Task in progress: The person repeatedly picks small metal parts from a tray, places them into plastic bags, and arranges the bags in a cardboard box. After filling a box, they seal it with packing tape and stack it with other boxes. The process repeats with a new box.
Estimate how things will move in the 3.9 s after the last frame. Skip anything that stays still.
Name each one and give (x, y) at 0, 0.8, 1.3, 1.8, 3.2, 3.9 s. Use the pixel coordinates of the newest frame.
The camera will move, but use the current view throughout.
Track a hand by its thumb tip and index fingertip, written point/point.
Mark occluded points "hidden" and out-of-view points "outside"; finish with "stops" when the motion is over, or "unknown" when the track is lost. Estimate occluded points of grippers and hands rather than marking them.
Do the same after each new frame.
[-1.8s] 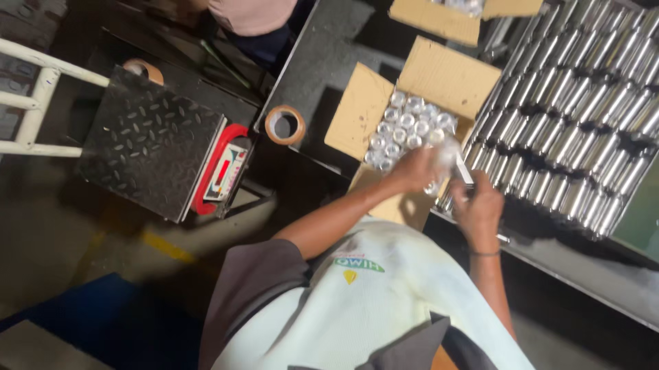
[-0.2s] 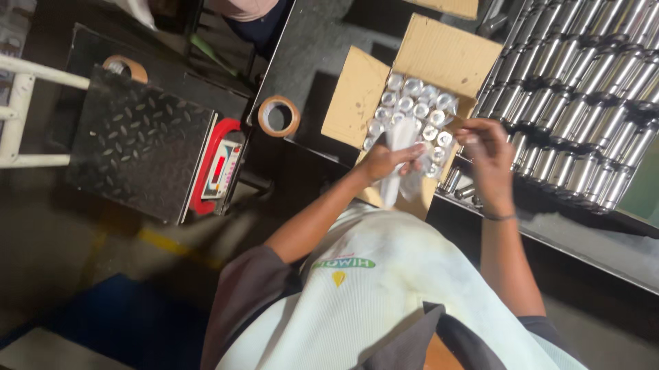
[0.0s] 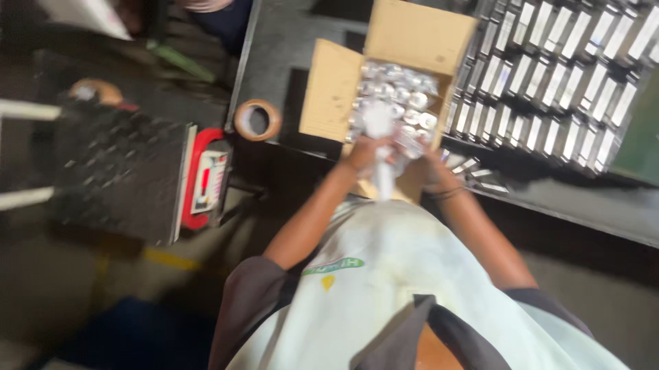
white bundle of plastic bags: (381, 144) (359, 146) (404, 120) (422, 130) (394, 117) (383, 138)
shiny metal cylinder: hidden hidden (435, 145) (452, 127) hidden hidden
left hand: (387, 137)/(393, 132) (373, 130)/(379, 128) (412, 135)/(407, 133) (437, 138)/(434, 131) (414, 120)/(397, 122) (402, 126)/(405, 128)
right hand: (420, 137)/(399, 131) (422, 112)/(429, 93) (423, 150)/(436, 133) (438, 162)/(447, 120) (519, 96)/(561, 92) (428, 141)/(435, 124)

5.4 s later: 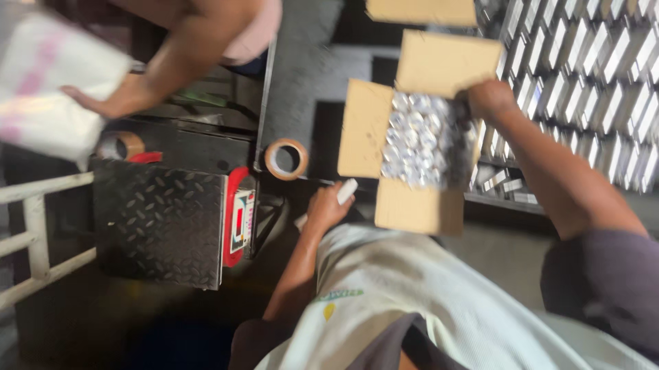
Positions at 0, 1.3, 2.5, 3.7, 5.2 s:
cardboard box with white exterior: (427, 139) (392, 185) (393, 186) (388, 194) (387, 191)
brown packing tape roll: (286, 159) (286, 159) (285, 175) (401, 198) (411, 138)
white bundle of plastic bags: (332, 201) (316, 171) (368, 215) (359, 213) (365, 217)
left hand: (356, 196)/(346, 189) (356, 171)/(333, 145) (392, 217)/(394, 193) (385, 204)/(389, 193) (380, 201)/(376, 184)
right hand: (468, 107)/(457, 99) (388, 219)/(410, 180) (303, 194)/(304, 179) (406, 209)/(409, 197) (391, 146)/(399, 139)

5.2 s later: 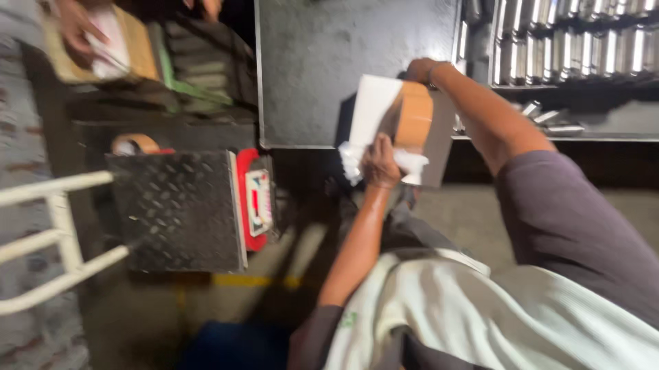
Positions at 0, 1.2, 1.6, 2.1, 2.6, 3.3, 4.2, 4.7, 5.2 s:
cardboard box with white exterior: (399, 128) (410, 120) (410, 120) (416, 122) (216, 202) (187, 210) outside outside outside
brown packing tape roll: (418, 72) (387, 193) (313, 137) (239, 87) stops
white bundle of plastic bags: (381, 163) (359, 195) (329, 203) (369, 194) (249, 252) (160, 245) (525, 318) (639, 363) outside
left hand: (394, 144)/(387, 125) (374, 192)/(366, 176) (328, 174)/(323, 166) (372, 171)/(382, 174) (243, 235)/(222, 231) (161, 234)/(156, 232) (520, 333)/(511, 316) outside/(647, 362) outside
right hand: (398, 84)/(405, 77) (366, 171)/(369, 160) (302, 156)/(305, 136) (439, 71)/(427, 71) (204, 114)/(211, 122) (189, 134)/(182, 128) outside outside outside

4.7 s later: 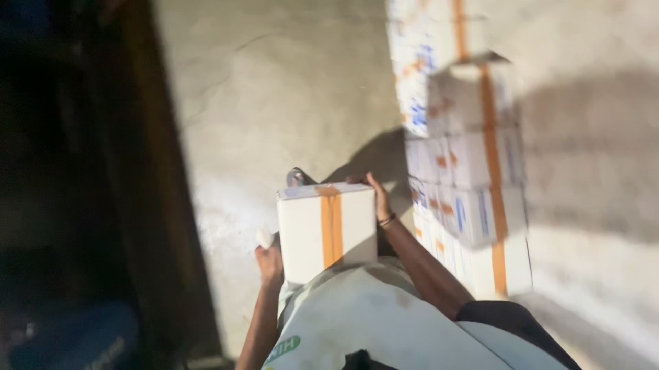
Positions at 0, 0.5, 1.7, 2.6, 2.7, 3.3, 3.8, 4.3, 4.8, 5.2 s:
cardboard box with white exterior: (327, 228) outside hidden hidden hidden hidden hidden hidden hidden hidden
white bundle of plastic bags: (267, 243) (346, 30) (334, 355) outside outside outside outside outside outside outside
left hand: (278, 222)/(276, 215) (372, 22)/(370, 29) (311, 344)/(317, 343) outside outside outside outside outside outside outside
right hand: (358, 155)/(338, 165) outside (313, 215)/(317, 202) outside outside outside outside outside outside outside

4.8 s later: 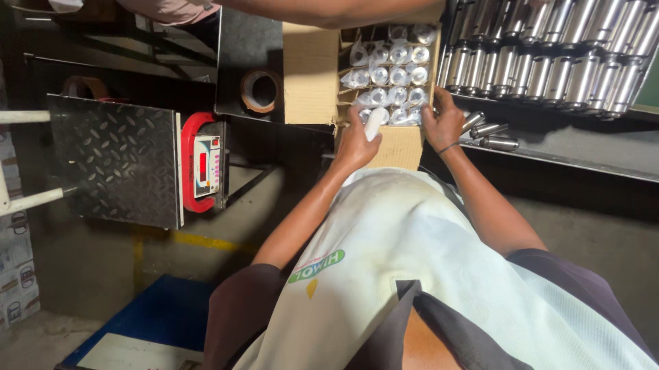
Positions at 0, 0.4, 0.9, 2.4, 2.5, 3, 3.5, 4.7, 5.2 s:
white bundle of plastic bags: (369, 127) (347, 134) (333, 140) (363, 127) (359, 127) (373, 131) (377, 104) (398, 111) (352, 125)
shiny metal cylinder: hidden hidden hidden hidden hidden hidden hidden (432, 108) (383, 117)
clear plastic bag: hidden hidden hidden hidden hidden (422, 109) (445, 131) (373, 90) (395, 139)
left hand: (379, 135)/(361, 108) (366, 135)/(354, 110) (354, 123)/(338, 108) (384, 122)/(356, 84) (382, 123)/(358, 95) (379, 110)/(386, 106) (409, 96)/(403, 96) (417, 115)/(417, 110) (360, 104)/(364, 100)
right hand: (425, 103)/(435, 86) (424, 104)/(433, 87) (422, 103)/(432, 87) (423, 100)/(434, 84) (424, 99)/(435, 85) (433, 91)/(431, 103) (456, 110)/(454, 118) (428, 128)/(431, 106) (395, 108)/(388, 95)

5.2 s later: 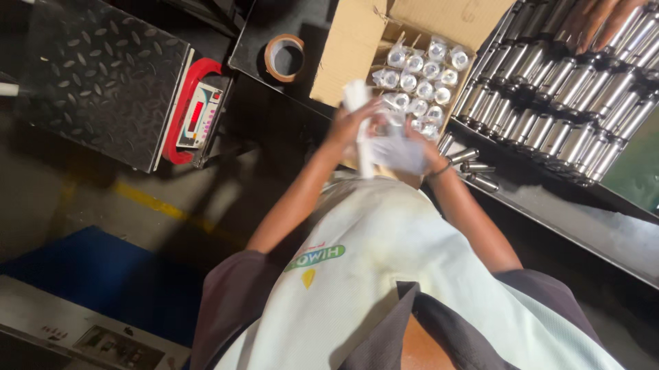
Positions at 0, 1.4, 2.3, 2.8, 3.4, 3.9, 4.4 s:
white bundle of plastic bags: (360, 123) (390, 111) (354, 104) (337, 109) (335, 109) (316, 130) (377, 110)
shiny metal cylinder: (391, 125) (462, 131) (418, 159) (428, 137) (413, 130) hidden hidden
clear plastic bag: (396, 149) (422, 126) (418, 159) (426, 129) (410, 127) (359, 113) hidden
left hand: (376, 105)/(378, 104) (412, 126)/(411, 110) (386, 105)/(377, 100) (372, 119)/(355, 103) (365, 115)/(356, 103) (324, 110)/(331, 108) (404, 107)/(401, 98)
right hand: (406, 121)/(401, 107) (455, 141)/(489, 120) (428, 143)/(417, 136) (439, 131)/(432, 118) (421, 125)/(419, 110) (358, 95)/(358, 88) (422, 132)/(434, 124)

